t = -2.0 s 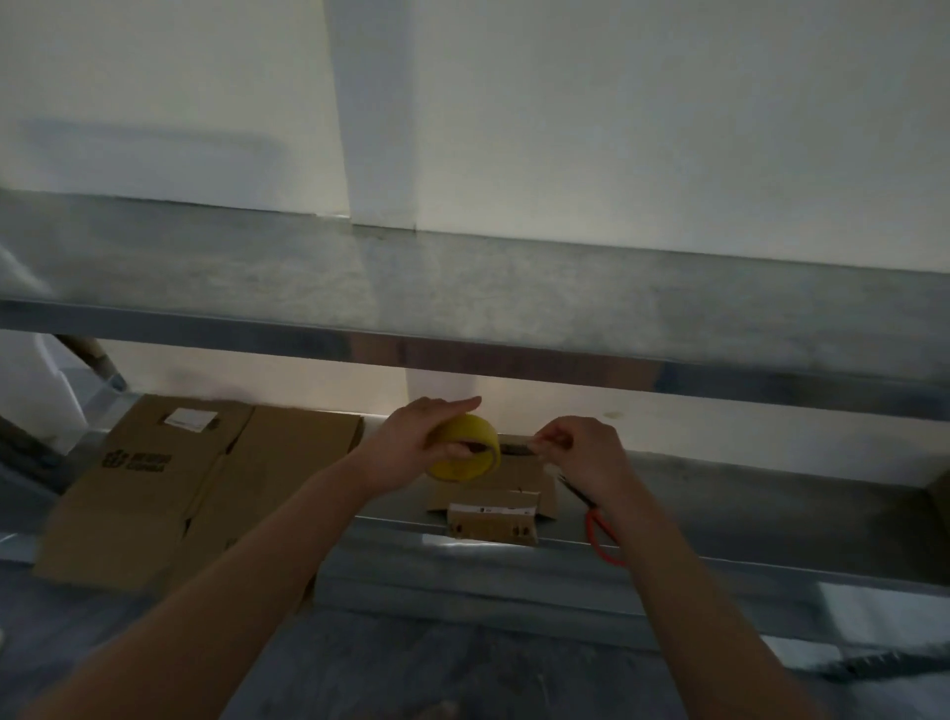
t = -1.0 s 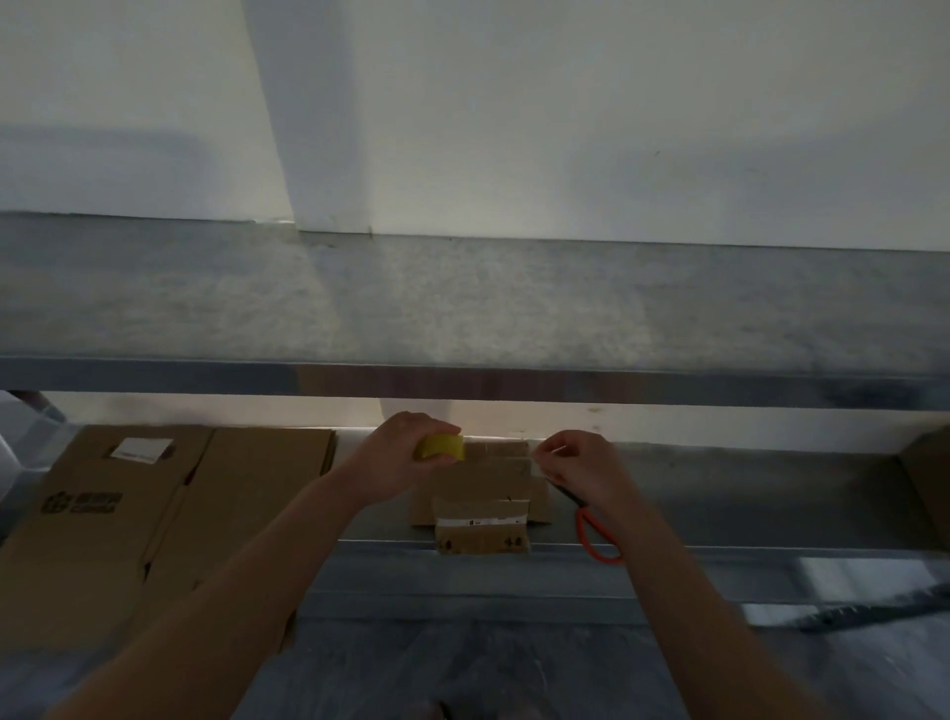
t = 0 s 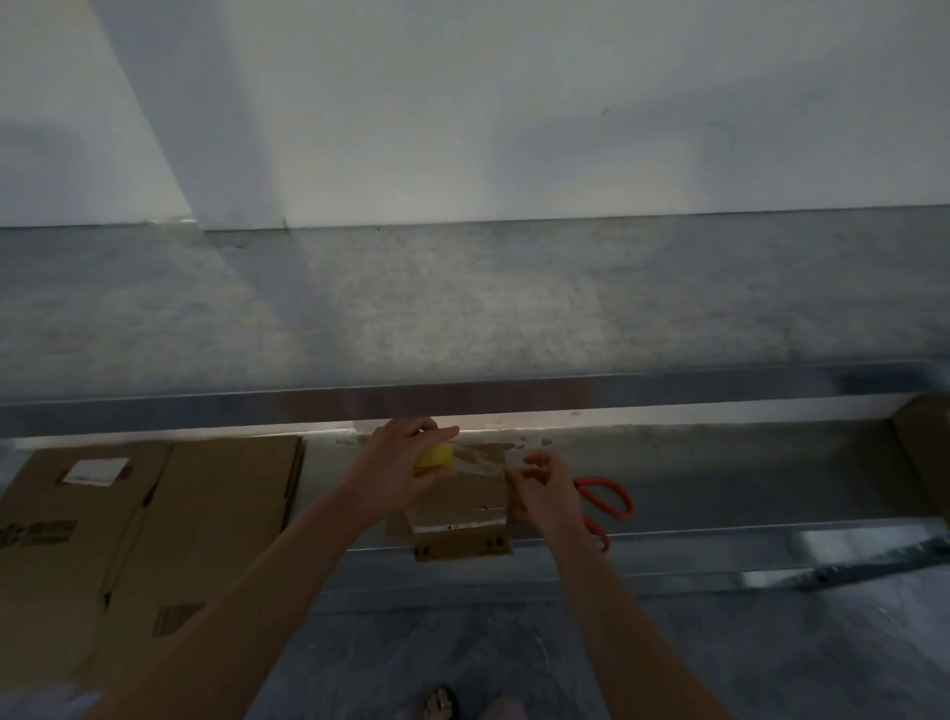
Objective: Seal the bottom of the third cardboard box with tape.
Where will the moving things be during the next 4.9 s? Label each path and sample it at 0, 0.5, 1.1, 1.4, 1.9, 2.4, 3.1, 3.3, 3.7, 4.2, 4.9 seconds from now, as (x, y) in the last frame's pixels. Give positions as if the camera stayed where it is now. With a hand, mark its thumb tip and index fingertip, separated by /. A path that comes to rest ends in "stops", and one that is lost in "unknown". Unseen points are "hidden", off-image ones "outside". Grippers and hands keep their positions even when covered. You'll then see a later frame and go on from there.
yellow tape roll: (432, 454) (432, 458) (424, 448) (418, 442) (407, 449) (397, 452) (360, 473) (357, 487) (339, 519) (373, 523) (345, 511)
small cardboard box: (459, 502) (459, 502) (443, 505) (441, 503) (441, 501) (441, 499) (440, 498) (439, 500) (437, 504) (445, 513) (442, 513)
left hand: (452, 464)/(456, 424) (455, 468)/(457, 428) (451, 464)/(443, 437) (446, 458)/(438, 429) (424, 462)/(428, 423) (421, 468)/(408, 437) (376, 479)/(376, 441) (373, 488)/(363, 466) (357, 510)/(352, 494) (384, 501)/(389, 485) (360, 510)/(365, 482)
right hand: (506, 471)/(520, 459) (510, 471)/(516, 467) (497, 489)/(475, 479) (480, 486)/(470, 478) (456, 502)/(472, 467) (469, 491)/(485, 449) (468, 486)/(480, 447) (468, 487)/(476, 447) (467, 489)/(475, 451) (475, 503)/(492, 464) (473, 505)/(490, 465)

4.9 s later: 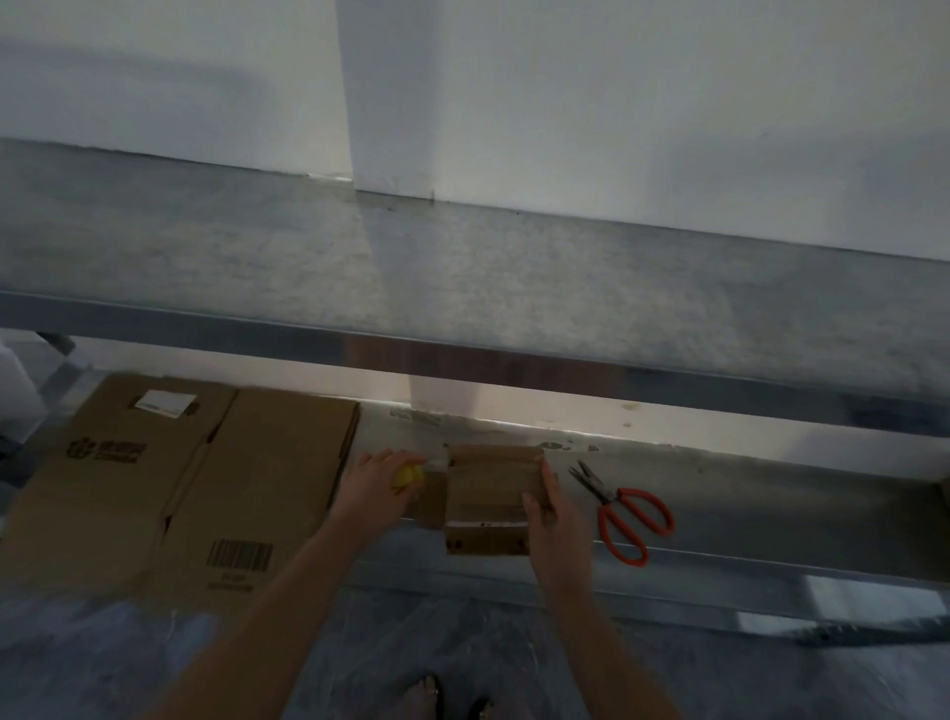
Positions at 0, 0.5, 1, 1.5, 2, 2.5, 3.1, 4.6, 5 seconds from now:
yellow tape roll: (402, 478) (412, 473) (411, 477) (400, 481) (391, 476) (391, 472) (391, 471) (382, 468) (380, 487)
small cardboard box: (493, 497) (493, 496) (493, 496) (493, 496) (491, 493) (485, 490) (483, 478) (500, 472) (500, 472)
red-handled scissors: (617, 509) (609, 497) (611, 502) (555, 575) (439, 571) (437, 538) (444, 538) (468, 559) (466, 553)
left hand: (417, 480)/(423, 454) (424, 476)/(428, 454) (424, 480)/(428, 457) (419, 485)/(422, 463) (417, 475)/(421, 457) (423, 472)/(426, 455) (414, 479)/(423, 463) (400, 479)/(405, 461) (399, 492)/(404, 475)
right hand: (527, 493)/(547, 459) (599, 521)/(613, 488) (630, 519)/(639, 508) (551, 608)/(564, 574) (412, 581)/(440, 567) (427, 537)/(423, 542) (440, 533)/(436, 535) (451, 547)/(464, 546) (442, 548)/(469, 527)

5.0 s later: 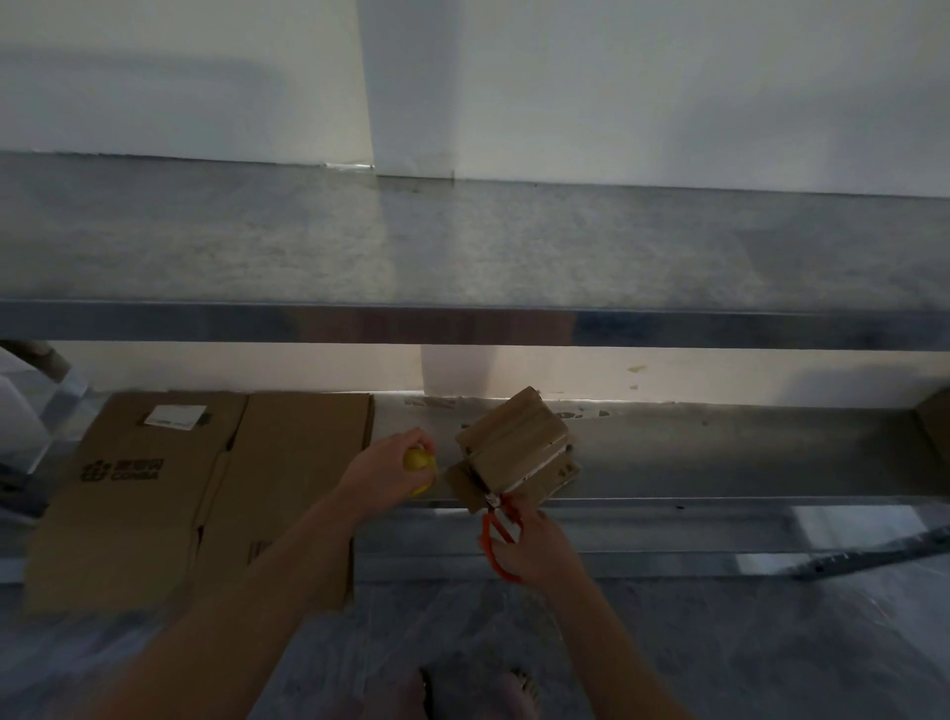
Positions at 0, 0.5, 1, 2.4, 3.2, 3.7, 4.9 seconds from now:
yellow tape roll: (416, 468) (435, 473) (428, 496) (342, 485) (349, 464) (337, 465) (337, 465)
red-handled scissors: (499, 524) (570, 532) (633, 458) stops
left hand: (431, 472)/(434, 455) (451, 482)/(453, 461) (453, 503)/(449, 485) (351, 521)/(371, 475) (365, 496)/(374, 455) (403, 488)/(409, 437) (493, 464)/(481, 424)
right hand: (478, 520)/(498, 500) (562, 534)/(573, 510) (631, 478)/(647, 455) (389, 500)/(389, 505) (410, 482)/(422, 478) (435, 483)/(444, 440) (543, 460)/(555, 414)

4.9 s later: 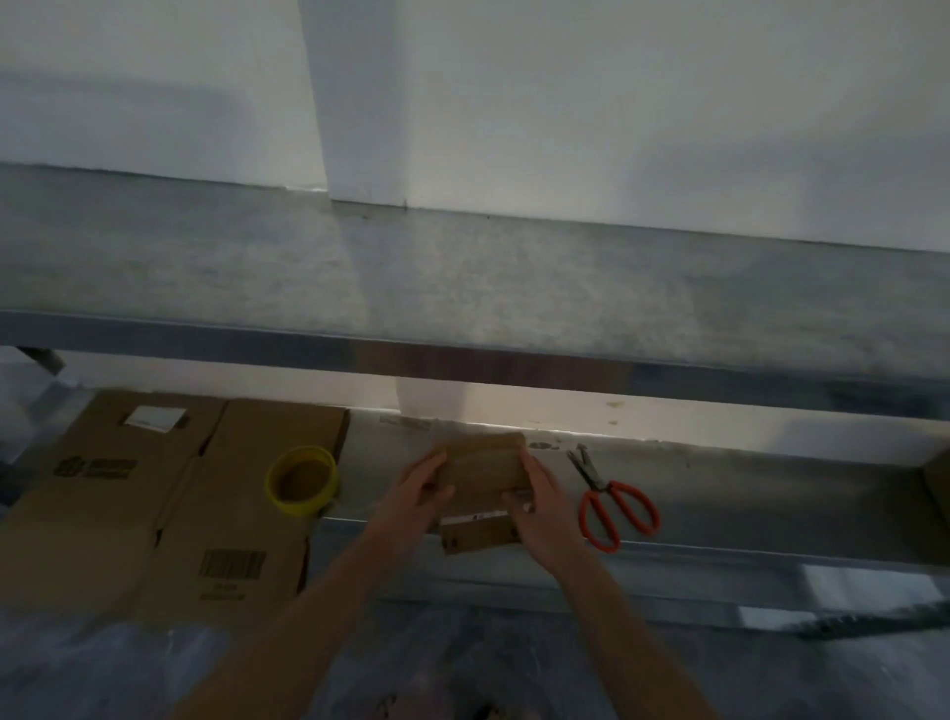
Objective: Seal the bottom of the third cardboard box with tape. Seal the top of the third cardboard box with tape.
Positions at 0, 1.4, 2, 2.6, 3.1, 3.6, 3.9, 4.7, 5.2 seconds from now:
yellow tape roll: (303, 481) (303, 481) (305, 479) (300, 480) (381, 494) (401, 503) (386, 487) (388, 491) (406, 493)
small cardboard box: (484, 487) (462, 458) (461, 473) stops
left hand: (453, 492)/(446, 449) (396, 503)/(405, 445) (305, 518)/(317, 484) (301, 514)/(317, 481) (390, 519)/(403, 487) (411, 534)/(423, 484) (406, 508)/(413, 473) (403, 503)/(398, 482) (421, 499)/(431, 458)
right hand: (504, 492)/(523, 445) (416, 522)/(428, 472) (350, 503)/(356, 493) (365, 506)/(366, 505) (452, 512)/(459, 507) (486, 515)/(484, 506) (495, 498)/(498, 499) (495, 487)/(497, 481) (490, 492)/(502, 482)

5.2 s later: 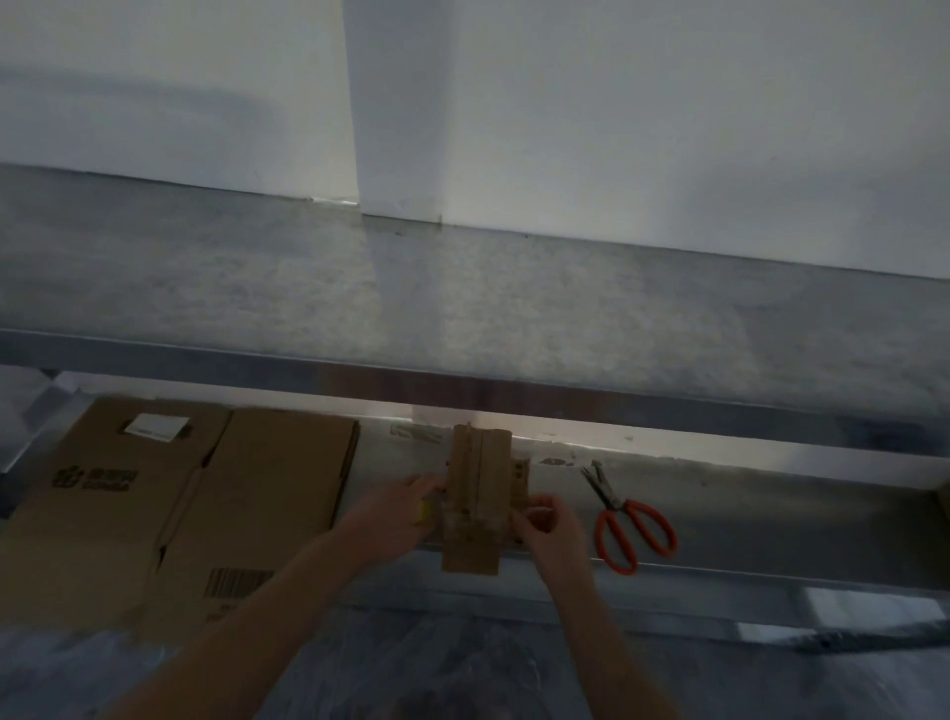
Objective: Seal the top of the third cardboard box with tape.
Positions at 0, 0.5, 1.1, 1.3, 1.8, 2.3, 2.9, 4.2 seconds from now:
yellow tape roll: (422, 512) (414, 508) (415, 513) (411, 512) (388, 527) (392, 514) (400, 522) (371, 538)
red-handled scissors: (623, 518) (623, 518) (623, 518) (623, 518) (623, 518) (623, 518) (620, 515) (413, 608)
left hand: (438, 520)/(448, 477) (432, 521)/(446, 475) (428, 525)/(445, 482) (431, 525)/(445, 480) (411, 524)/(416, 501) (410, 522)/(412, 494) (416, 528)/(416, 498) (399, 536)/(401, 509)
right hand: (509, 514)/(522, 503) (503, 512)/(519, 515) (479, 537)/(485, 503) (488, 508)/(495, 495) (485, 504)/(508, 469) (484, 503)/(508, 470) (621, 542)/(642, 519) (413, 612)/(413, 621)

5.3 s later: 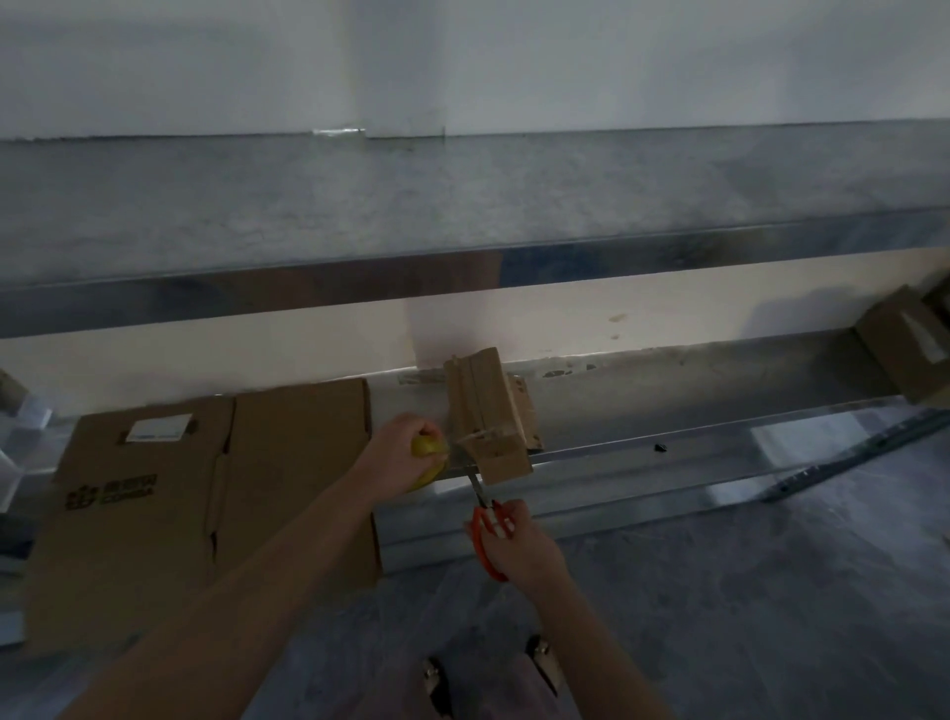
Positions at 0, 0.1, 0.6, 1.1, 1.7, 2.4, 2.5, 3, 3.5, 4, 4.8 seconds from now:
yellow tape roll: (425, 457) (421, 454) (423, 456) (421, 456) (418, 450) (395, 431) (394, 435) (365, 458) (319, 440) (340, 440) (340, 439)
red-handled scissors: (488, 521) (503, 522) (620, 417) (583, 414) (590, 418) stops
left hand: (446, 453)/(441, 435) (442, 450)/(437, 431) (443, 453)/(434, 435) (440, 451)/(433, 434) (439, 447)/(432, 430) (415, 439)/(410, 417) (413, 442)/(409, 419) (381, 461)/(381, 440) (348, 476)/(347, 409) (361, 466)/(371, 424) (366, 471)/(366, 425)
right hand: (473, 512)/(492, 513) (494, 519)/(508, 514) (609, 428)/(627, 414) (589, 432)/(597, 406) (498, 459)/(495, 419) (500, 449)/(496, 423) (484, 443)/(481, 419) (388, 451)/(390, 445) (369, 480)/(369, 486) (399, 459)/(400, 467) (389, 481)/(393, 468)

